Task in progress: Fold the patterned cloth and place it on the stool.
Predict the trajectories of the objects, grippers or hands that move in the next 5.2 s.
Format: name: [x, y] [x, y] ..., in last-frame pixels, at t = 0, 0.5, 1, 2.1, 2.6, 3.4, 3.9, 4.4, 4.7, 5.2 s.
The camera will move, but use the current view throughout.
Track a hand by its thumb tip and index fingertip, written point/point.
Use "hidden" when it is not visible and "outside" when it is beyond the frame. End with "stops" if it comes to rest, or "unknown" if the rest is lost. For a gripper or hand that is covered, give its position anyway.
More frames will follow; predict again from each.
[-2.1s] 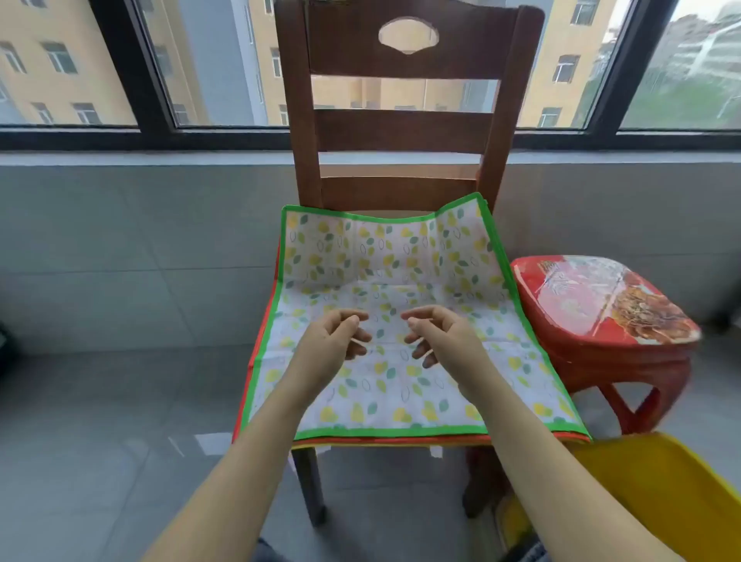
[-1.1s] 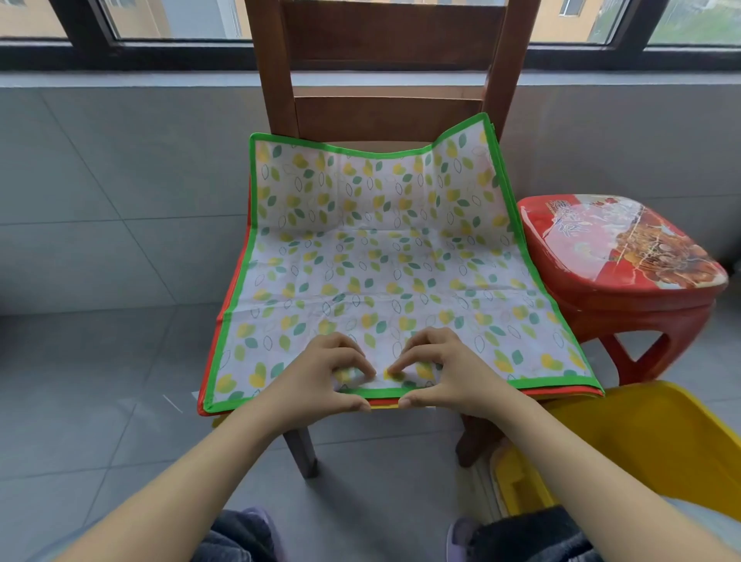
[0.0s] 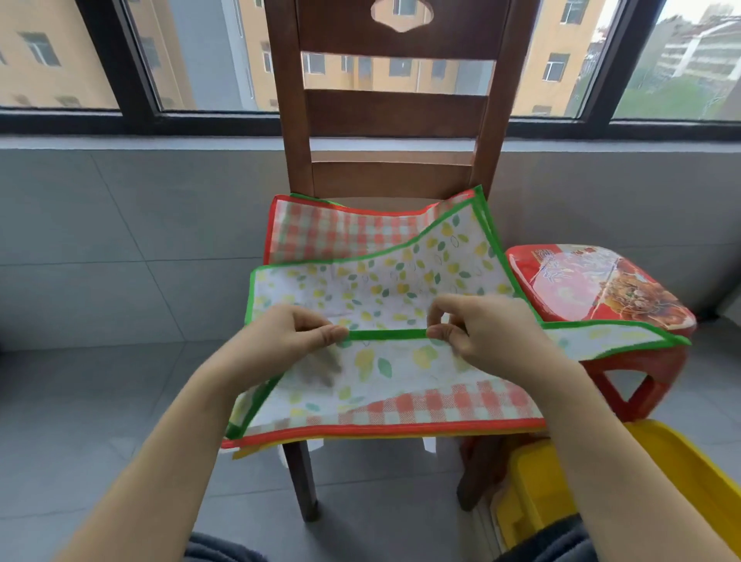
lemon-patterned cloth with green trim: [388, 319] [372, 330] [378, 330] [385, 325] [392, 327] [380, 339] [384, 324] [394, 355] [391, 363] [395, 369]
left hand: [351, 328]/[343, 350] [324, 314]/[309, 327] [331, 314]/[326, 315] [365, 343]/[352, 312] [366, 344]/[356, 313] [356, 271]/[352, 268] [362, 238]/[359, 245] [367, 339]/[368, 343] [366, 383]/[369, 380] [379, 349]/[373, 324]
right hand: [424, 322]/[429, 324] [378, 298]/[381, 300] [386, 312]/[394, 316] [394, 350]/[393, 323] [463, 348]/[473, 321] [399, 332]/[399, 311] [402, 339]/[410, 340] [415, 336]/[411, 335] [413, 394]/[413, 395] [411, 407]/[412, 407]

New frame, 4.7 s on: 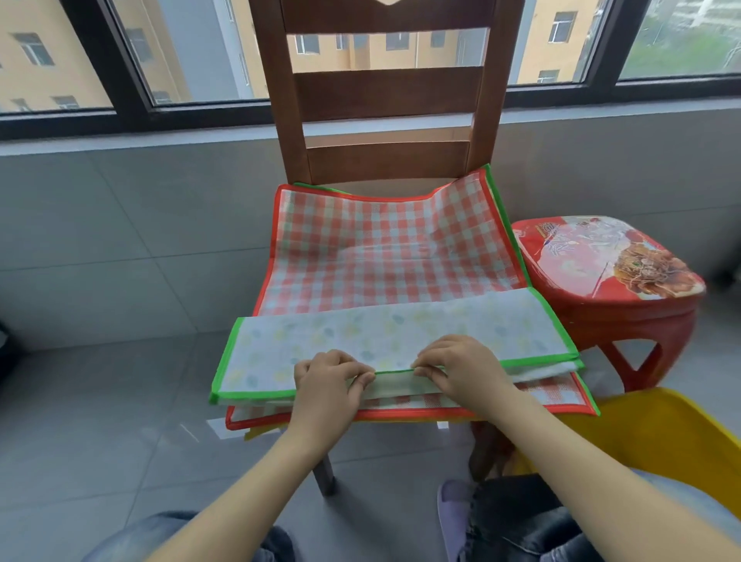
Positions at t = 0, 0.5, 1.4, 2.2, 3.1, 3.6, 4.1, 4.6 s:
lemon-patterned cloth with green trim: [394, 344] [399, 349] [403, 357] [398, 350] [419, 343] [427, 341] [446, 351] [474, 345]
left hand: [370, 364]/[374, 362] [383, 331]/[376, 306] [388, 332]/[383, 302] [339, 336]/[326, 307] [286, 319]/[280, 325] [296, 288]/[299, 294] [395, 264]/[379, 269] [438, 313]/[425, 309]
right hand: [417, 373]/[417, 374] [416, 386]/[417, 385] [466, 314]/[485, 293] [416, 320]/[412, 295] [337, 366]/[351, 310] [351, 390]/[357, 320] [445, 317]/[444, 325] [442, 353]/[459, 337]

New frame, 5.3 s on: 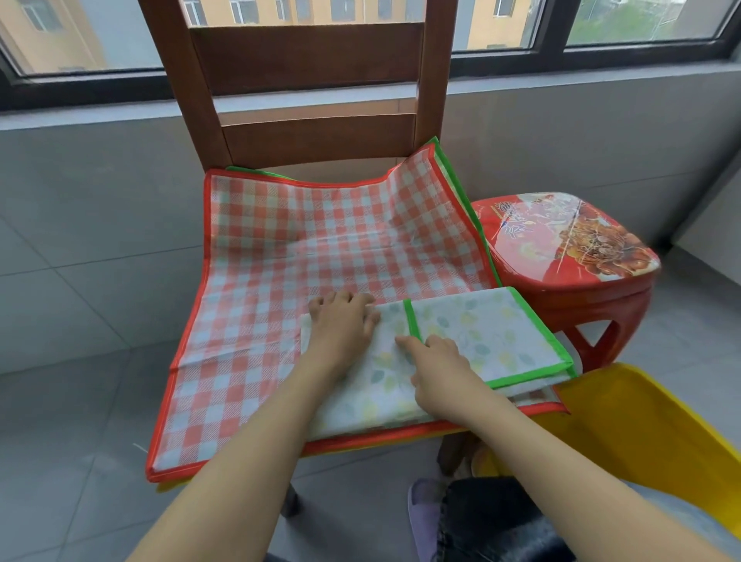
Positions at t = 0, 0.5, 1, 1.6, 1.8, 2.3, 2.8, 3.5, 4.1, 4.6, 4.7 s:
lemon-patterned cloth with green trim: [426, 351] [341, 336] [327, 330] [339, 335] [343, 337] [340, 332] [342, 363] [345, 378] [334, 381] [337, 363] [347, 350]
left hand: [374, 303]/[371, 295] [276, 323]/[268, 326] [311, 353]/[303, 314] [303, 312]/[299, 291] [289, 306]/[279, 289] [286, 285]/[290, 295] [273, 296]/[286, 311] [333, 360]/[319, 318] [298, 346]/[276, 320] [293, 314]/[289, 315] [295, 296]/[294, 300]
right hand: [417, 369]/[394, 327] [368, 313]/[356, 291] [324, 356]/[328, 318] [368, 300]/[372, 280] [379, 300]/[392, 286] [379, 286]/[384, 289] [382, 288]/[382, 300] [351, 352]/[363, 316] [366, 352]/[397, 312] [388, 318]/[396, 313] [398, 299]/[409, 289]

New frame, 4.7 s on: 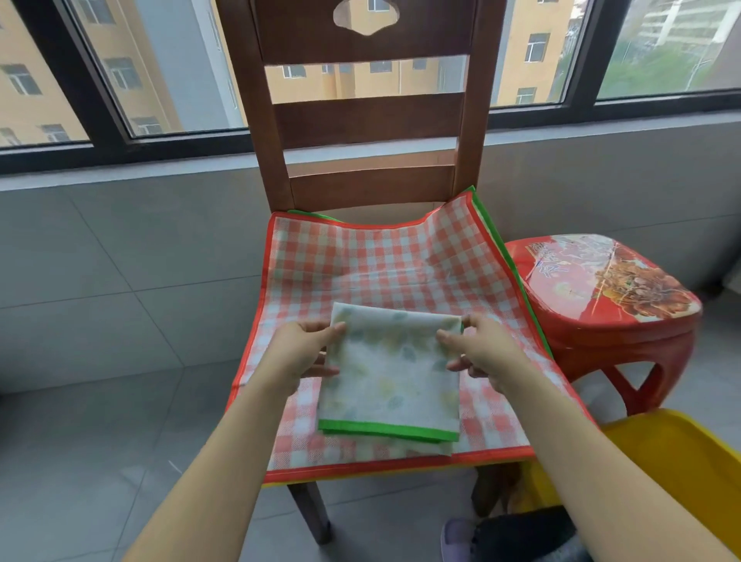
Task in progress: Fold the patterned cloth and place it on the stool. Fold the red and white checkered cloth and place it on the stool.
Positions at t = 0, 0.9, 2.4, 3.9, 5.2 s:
lemon-patterned cloth with green trim: [391, 375] [604, 227] [583, 279] stops
red and white checkered cloth: [388, 295] [388, 295] [388, 295] [390, 325] [366, 343]
left hand: [347, 325]/[346, 328] [584, 190]/[579, 214] [532, 305]/[534, 305] [362, 421]/[371, 409] [255, 358]/[255, 365]
right hand: [438, 331]/[448, 323] [669, 225]/[652, 224] [550, 304]/[540, 290] [430, 402]/[431, 405] [382, 322]/[386, 320]

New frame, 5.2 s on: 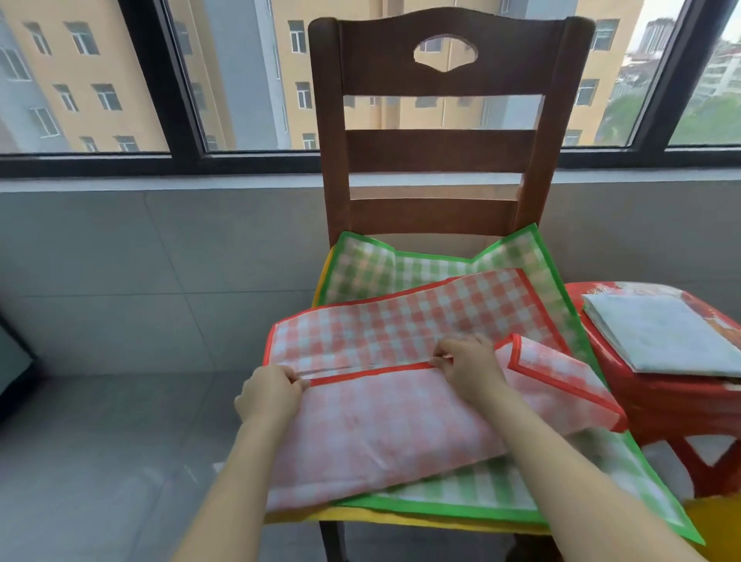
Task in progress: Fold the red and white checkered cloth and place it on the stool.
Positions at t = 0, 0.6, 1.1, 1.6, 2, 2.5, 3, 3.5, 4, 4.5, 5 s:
red and white checkered cloth: [411, 373] [415, 370] [418, 371] stops
left hand: [301, 375]/[300, 382] [300, 357]/[294, 359] [401, 391]/[389, 360] [429, 410]/[415, 371] [437, 407]/[412, 371] [439, 405]/[415, 370] [438, 405]/[414, 370] [439, 407]/[414, 371] [442, 410]/[425, 370] [461, 425]/[442, 374] [461, 425]/[443, 375]
right hand: [434, 354]/[436, 352] [427, 346]/[432, 351] [434, 367]/[437, 367] [483, 356]/[462, 342] [559, 405]/[568, 358] [620, 399]/[621, 422] [614, 385]/[606, 410] [618, 402]/[642, 441] [607, 426]/[616, 414] [490, 428]/[483, 392] [519, 404]/[521, 370]

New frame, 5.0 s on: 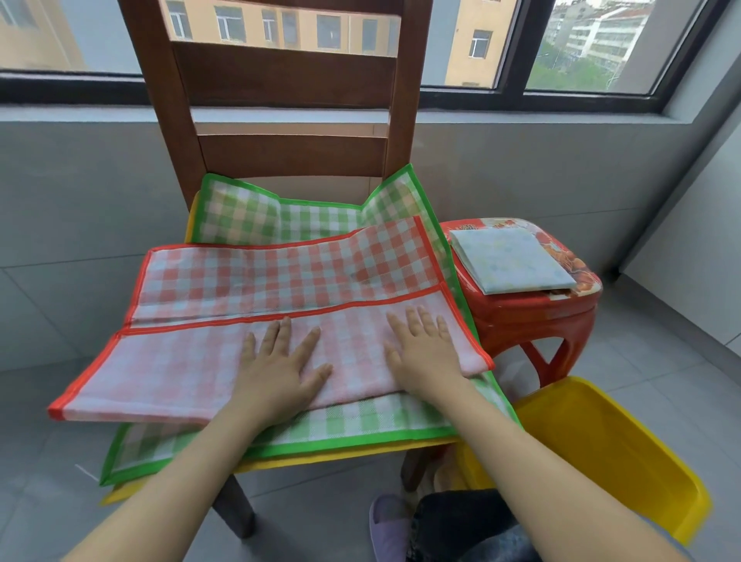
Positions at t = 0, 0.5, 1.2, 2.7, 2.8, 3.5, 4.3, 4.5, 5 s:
red and white checkered cloth: [295, 319] [294, 321] [301, 317] [296, 354] [298, 355] [300, 355] [313, 360] stops
left hand: [329, 364]/[318, 320] [274, 287]/[277, 284] [266, 224]/[266, 229] [282, 357]/[287, 353] [282, 348]/[289, 336] [299, 343]/[285, 310] [303, 338]/[292, 307] [310, 334]/[304, 305] [250, 345]/[229, 314]
right hand: [388, 336]/[392, 305] [320, 322]/[324, 298] [320, 320]/[322, 294] [312, 395]/[316, 393] [309, 401]/[314, 397] [311, 362]/[309, 356] [379, 309]/[392, 284] [334, 328]/[332, 302] [322, 333]/[322, 304]

